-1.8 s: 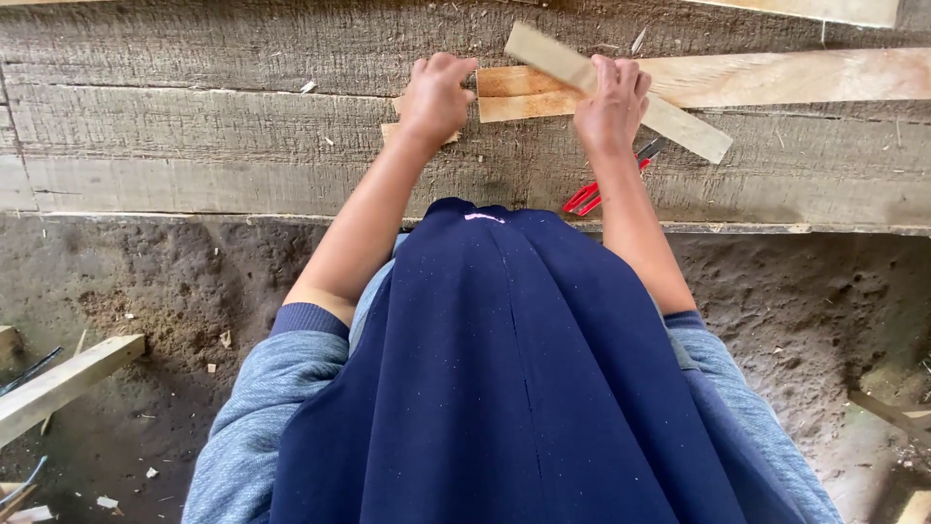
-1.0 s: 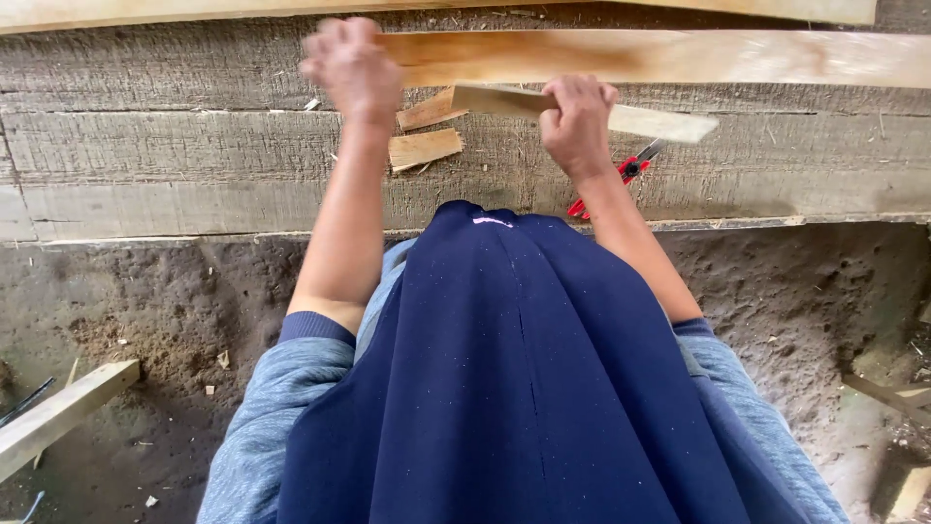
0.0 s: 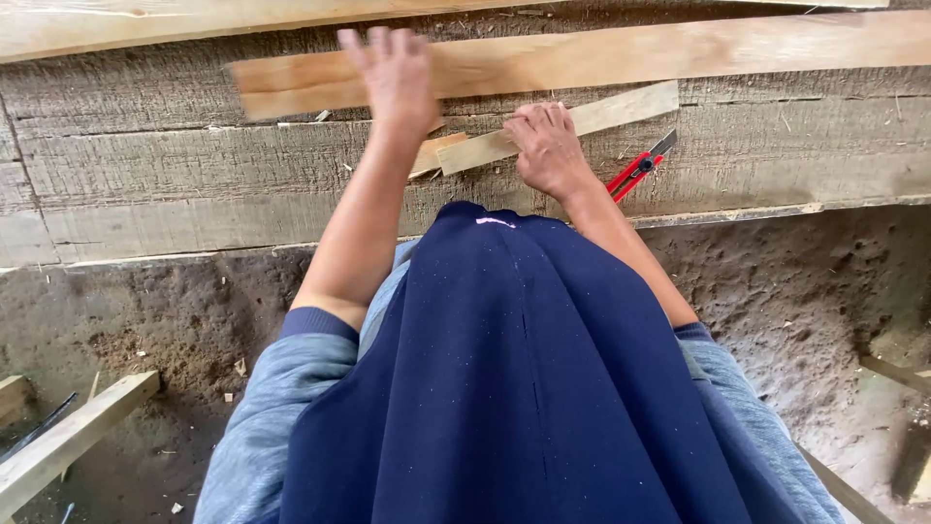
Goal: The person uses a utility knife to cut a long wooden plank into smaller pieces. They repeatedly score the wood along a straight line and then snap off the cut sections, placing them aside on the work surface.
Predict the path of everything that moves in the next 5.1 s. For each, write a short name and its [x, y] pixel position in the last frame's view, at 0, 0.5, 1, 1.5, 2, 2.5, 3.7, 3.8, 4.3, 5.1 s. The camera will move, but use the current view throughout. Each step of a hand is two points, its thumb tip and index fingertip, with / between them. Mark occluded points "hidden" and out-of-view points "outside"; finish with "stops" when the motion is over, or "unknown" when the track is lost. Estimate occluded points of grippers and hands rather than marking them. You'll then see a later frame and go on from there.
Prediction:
long wooden plank: [611, 57] [582, 67] [552, 64] [565, 64] [559, 68] [521, 79] [308, 161] [287, 173] [220, 211] [211, 223]
red utility knife: [636, 172] [636, 172] [636, 172] [676, 162] [711, 181] [636, 145] [512, 146] [473, 157] [324, 202] [319, 227]
left hand: [406, 100]/[417, 42] [480, 105]/[484, 54] [492, 103]/[492, 39] [534, 105]/[539, 45] [531, 86]/[545, 41] [465, 99]/[500, 47] [413, 103]/[404, 138] [407, 120]/[401, 142] [314, 165]/[306, 164] [291, 177]/[281, 180]
right hand: [529, 151]/[508, 125] [530, 147]/[515, 131] [541, 136]/[520, 120] [581, 154]/[600, 141] [666, 163]/[676, 154] [585, 144]/[571, 120] [492, 151]/[487, 142] [473, 161]/[471, 153] [369, 194]/[368, 182] [376, 194]/[361, 188]

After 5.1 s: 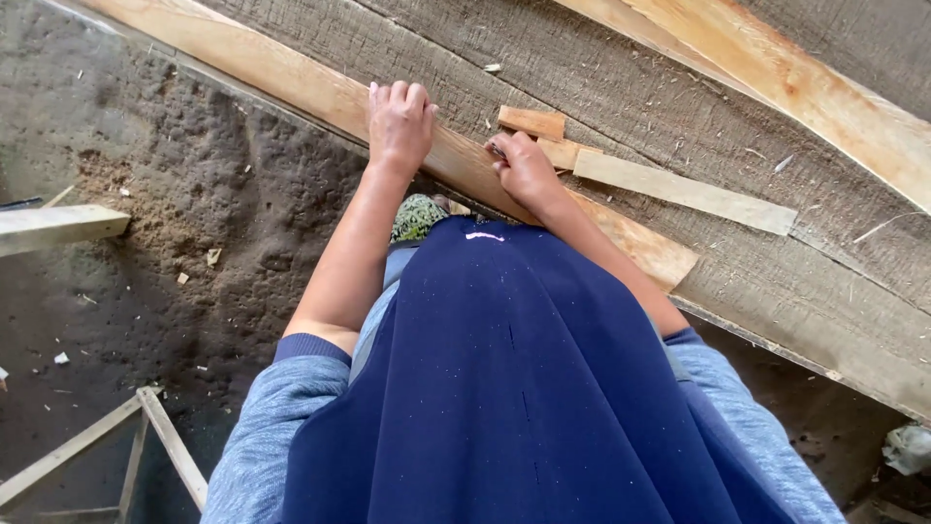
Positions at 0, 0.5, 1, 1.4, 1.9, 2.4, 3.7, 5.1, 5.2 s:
long wooden plank: [342, 105] [307, 92] [271, 75] [249, 60] [234, 56] [236, 56] [225, 53] [230, 57] [233, 57]
red utility knife: [500, 154] [499, 158] [457, 134] [467, 141] [459, 139] [460, 136] [465, 160] [467, 151] [451, 139]
left hand: [433, 107]/[423, 104] [387, 96]/[375, 99] [353, 84]/[342, 86] [329, 72]/[321, 68] [310, 62]/[301, 65] [380, 109]/[361, 95] [381, 128]/[360, 95] [390, 137]/[367, 97] [389, 138]/[365, 98]
right hand: [498, 164]/[486, 152] [463, 147]/[451, 137] [454, 140]/[439, 135] [430, 126]/[418, 120] [422, 130]/[407, 108] [418, 129]/[409, 112] [424, 153]/[413, 126] [420, 155]/[430, 128] [419, 157]/[430, 126]

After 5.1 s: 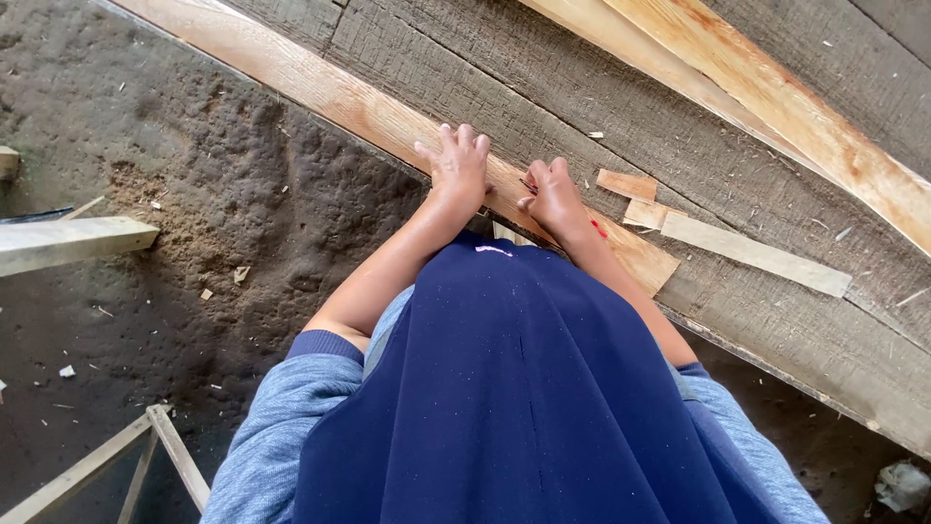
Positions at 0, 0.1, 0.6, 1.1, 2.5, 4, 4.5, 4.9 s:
long wooden plank: [356, 109] [360, 110] [375, 118] [376, 113] [413, 139] [444, 150] stops
pale wooden guide strip: [755, 253] [755, 253] [755, 253] [755, 253] [765, 259] [717, 206] [691, 212] [684, 200]
red utility knife: [564, 207] [550, 195] [559, 204] [623, 238] [692, 233] [754, 251] [717, 273] [686, 294]
left hand: [491, 189]/[475, 152] [492, 190]/[474, 153] [492, 188]/[476, 151] [507, 187]/[514, 157] [560, 217]/[564, 204] [609, 266]/[635, 238] [618, 260]/[648, 241] [620, 253]/[640, 233]
right hand: [518, 207]/[531, 184] [517, 209]/[531, 182] [532, 205]/[534, 184] [579, 233]/[585, 208] [677, 229]/[684, 218] [738, 248]/[750, 235] [714, 242]/[717, 227] [669, 270]/[680, 271]

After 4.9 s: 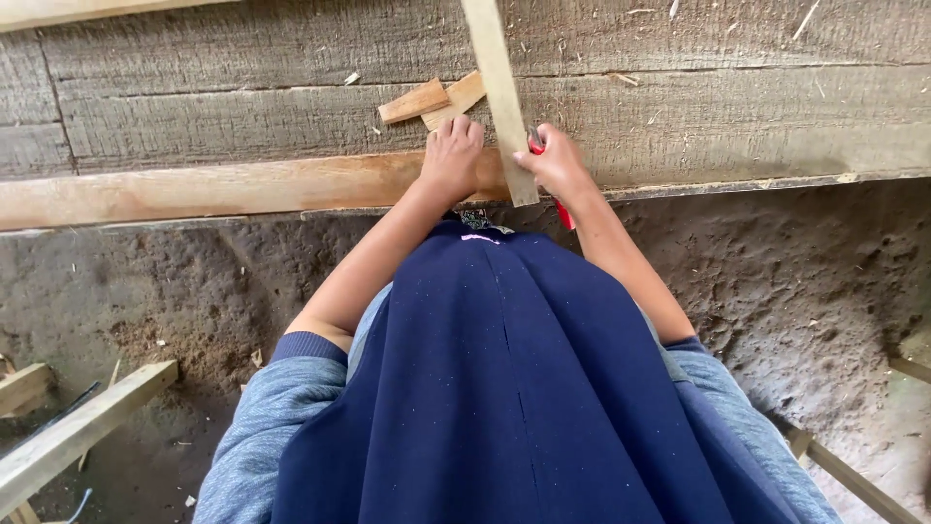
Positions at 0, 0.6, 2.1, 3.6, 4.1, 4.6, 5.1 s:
long wooden plank: [225, 189] [230, 163] [247, 161] [237, 160] [239, 160] [241, 158] [234, 156]
pale wooden guide strip: [498, 80] [497, 58] [492, 74] [491, 67] [490, 68] [490, 65] [490, 60]
red utility knife: [548, 172] [522, 137] [534, 220] [527, 152] [525, 149] [537, 155] [515, 134]
left hand: [468, 171]/[472, 141] [456, 135]/[473, 107] [489, 158]/[488, 108] [493, 172]/[490, 107] [493, 170]/[487, 104] [490, 165]/[493, 119] [487, 175]/[493, 120]
right hand: [517, 160]/[531, 154] [508, 141]/[513, 117] [505, 204]/[504, 183] [522, 173]/[531, 146] [504, 167]/[529, 144] [521, 145]/[537, 130] [502, 145]/[519, 129]

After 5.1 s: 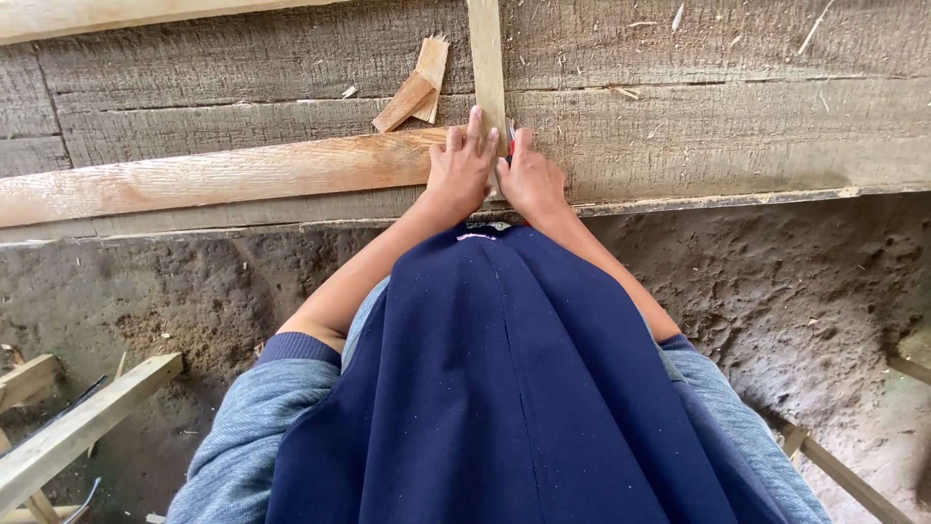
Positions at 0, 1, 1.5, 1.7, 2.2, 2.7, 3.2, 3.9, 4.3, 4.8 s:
red utility knife: [514, 150] [507, 187] [509, 201] [523, 162] [511, 145] [509, 184] [519, 194] [520, 174] [509, 185] [519, 172]
right hand: [500, 161]/[517, 145] [499, 206]/[511, 194] [505, 224]/[515, 212] [510, 174]/[527, 162] [499, 161]/[516, 145] [499, 201]/[513, 185] [510, 213]/[524, 199] [494, 169]/[513, 149] [496, 210]/[515, 192] [506, 185]/[524, 173]

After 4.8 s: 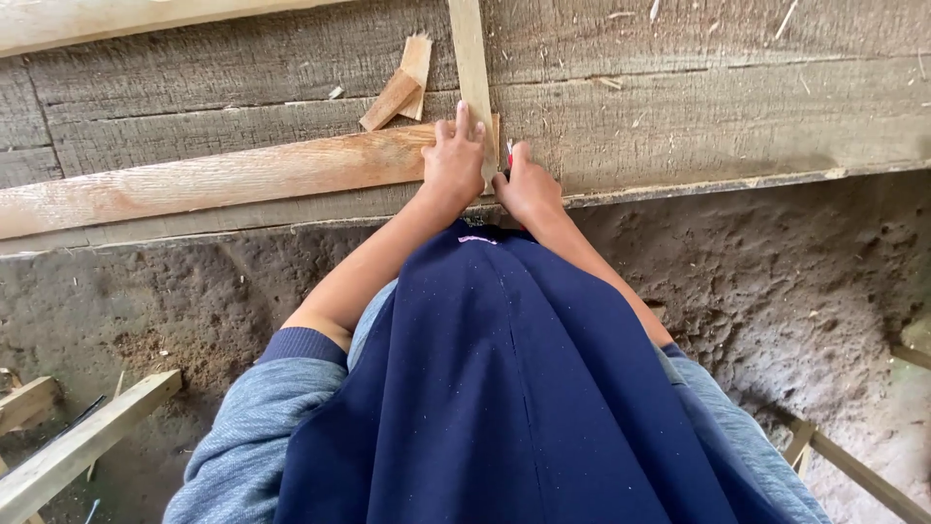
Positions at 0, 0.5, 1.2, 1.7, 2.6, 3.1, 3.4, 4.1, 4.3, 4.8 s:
red utility knife: [509, 163] [511, 169] [502, 189] [510, 166] [511, 205] [516, 169] [510, 167] [502, 183] [517, 217] [510, 166]
right hand: [497, 176]/[514, 163] [486, 155]/[502, 138] [498, 215]/[508, 199] [492, 155]/[510, 139] [492, 199]/[506, 185] [496, 158]/[513, 145] [485, 147]/[505, 135] [490, 207]/[508, 194] [497, 208]/[513, 198] [491, 156]/[509, 143]

